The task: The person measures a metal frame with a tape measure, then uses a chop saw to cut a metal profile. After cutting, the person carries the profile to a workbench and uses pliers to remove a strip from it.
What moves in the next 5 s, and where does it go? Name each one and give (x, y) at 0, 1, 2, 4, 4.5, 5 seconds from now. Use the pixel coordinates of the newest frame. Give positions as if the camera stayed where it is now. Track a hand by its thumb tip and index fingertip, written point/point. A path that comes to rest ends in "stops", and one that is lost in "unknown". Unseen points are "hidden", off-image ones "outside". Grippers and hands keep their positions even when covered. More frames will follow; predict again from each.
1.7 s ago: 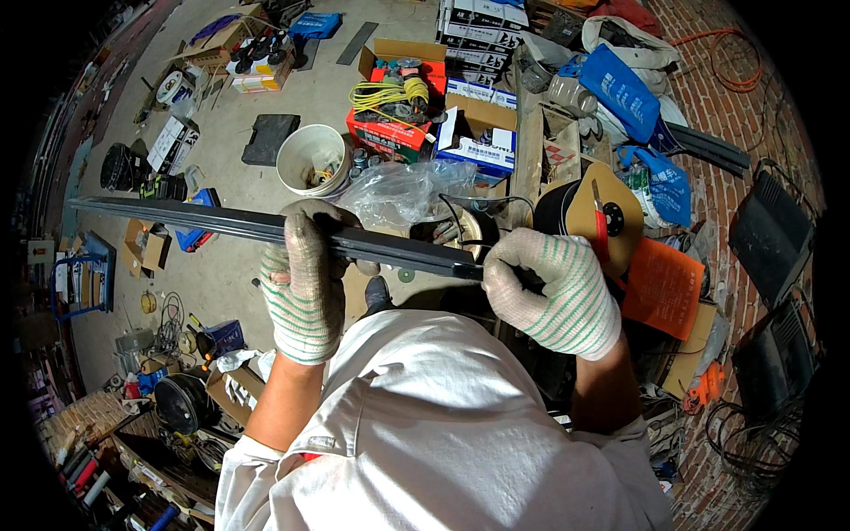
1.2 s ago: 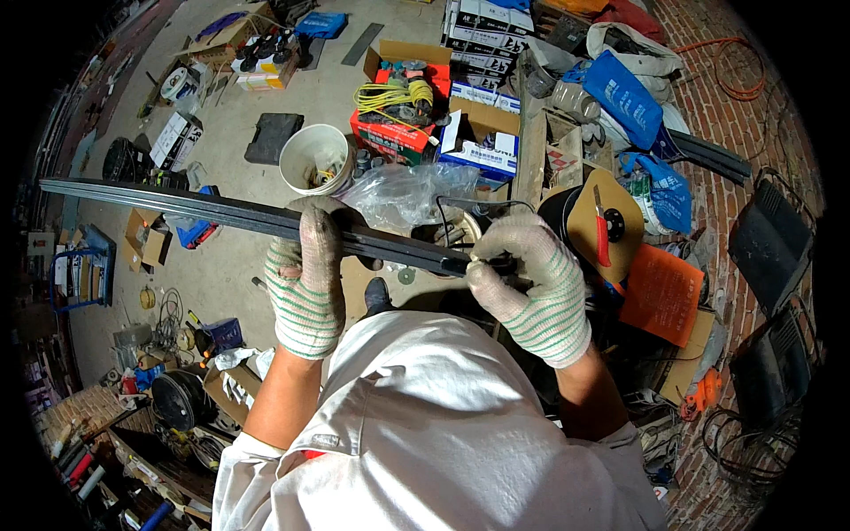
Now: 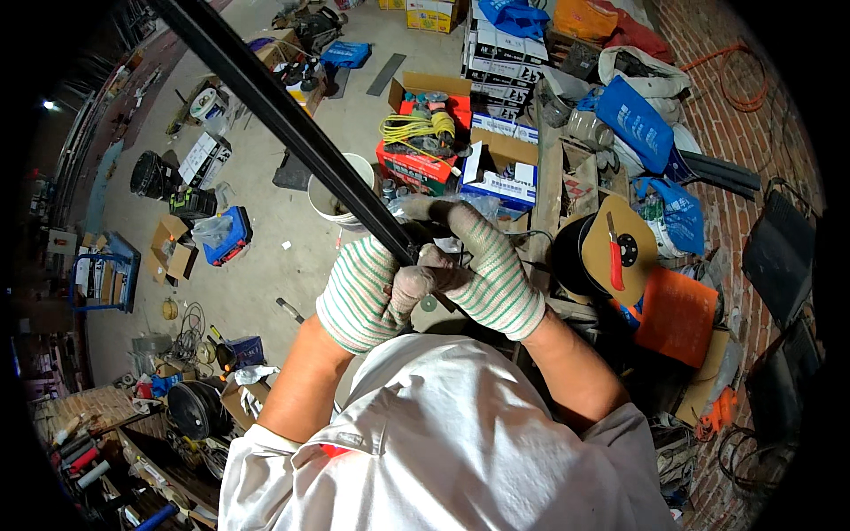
long dark metal profile: (312, 149) (432, 75) (606, 21) (615, 111) (606, 112) (608, 98)
left hand: (442, 282)/(435, 223) (490, 296)/(464, 264) (484, 280)/(469, 281) (487, 263)/(498, 270) (481, 267)/(489, 271) (486, 285)/(493, 261)
right hand: (413, 260)/(415, 215) (440, 114)/(438, 125) unknown

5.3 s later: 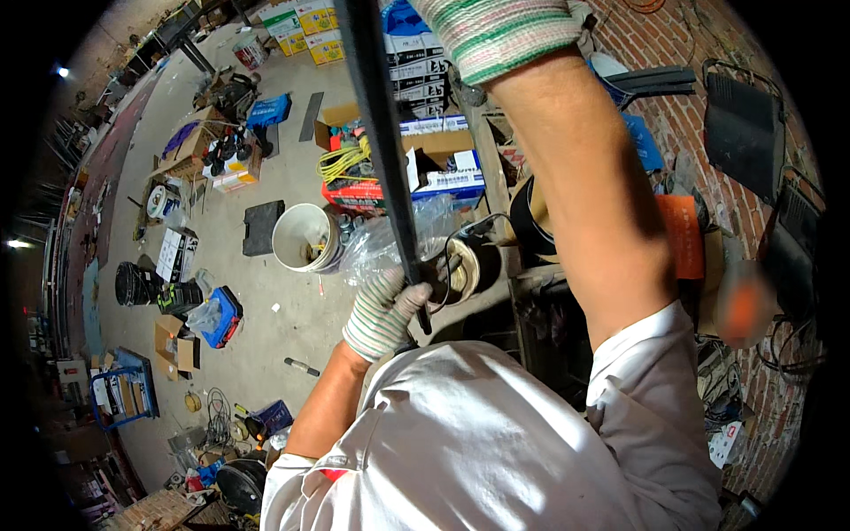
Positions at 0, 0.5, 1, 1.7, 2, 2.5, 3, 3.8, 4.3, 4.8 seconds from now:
long dark metal profile: (382, 146) (298, 261) (368, 265) (394, 310) (403, 305) (425, 294) (434, 290) (416, 296) (417, 303) (421, 314)
red-handled knife: hidden (565, 199) (565, 199) (565, 199) (565, 199) (558, 197) (556, 192) (509, 235) (505, 235) (515, 248)
black flexible sealing strip: (465, 232) (463, 240) (500, 252) (494, 237) (474, 226) (471, 226) (476, 230) (469, 236) (470, 237) (486, 244)
left hand: (427, 286)/(432, 280) (252, 262)/(268, 246) (307, 267)/(326, 251) (436, 288)/(442, 249) (427, 279)/(433, 249) (439, 280)/(431, 256) (443, 280)/(439, 257) (437, 284)/(433, 258) (440, 284)/(434, 260) (444, 295)/(445, 272)

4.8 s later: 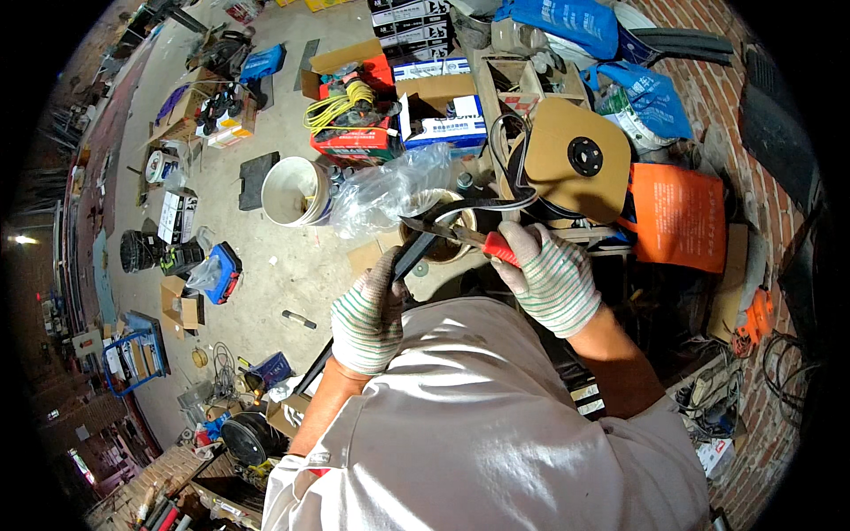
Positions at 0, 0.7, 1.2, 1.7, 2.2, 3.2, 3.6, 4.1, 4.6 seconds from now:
long dark metal profile: (365, 305) (361, 284) (369, 284) (319, 319) (212, 364) (134, 364) (140, 387) (128, 395) (114, 402)
red-handled knife: (474, 239) (538, 209) (566, 158) (542, 154) (233, 304) hidden hidden hidden hidden
left hand: (395, 283)/(397, 256) (379, 277)/(371, 244) (373, 294)/(367, 269) (332, 308)/(324, 284) (234, 341)/(216, 316) (141, 374)/(136, 379) (144, 392)/(151, 394) (129, 405)/(131, 401) (123, 416)/(124, 412)
right hand: (501, 263)/(507, 226) (540, 228)/(548, 214) (566, 178)/(580, 168) (534, 184)/(546, 171) (209, 331)/(227, 325) (117, 298)/(124, 304) (109, 330)/(122, 333) (101, 341)/(109, 344) (92, 364)/(98, 367)

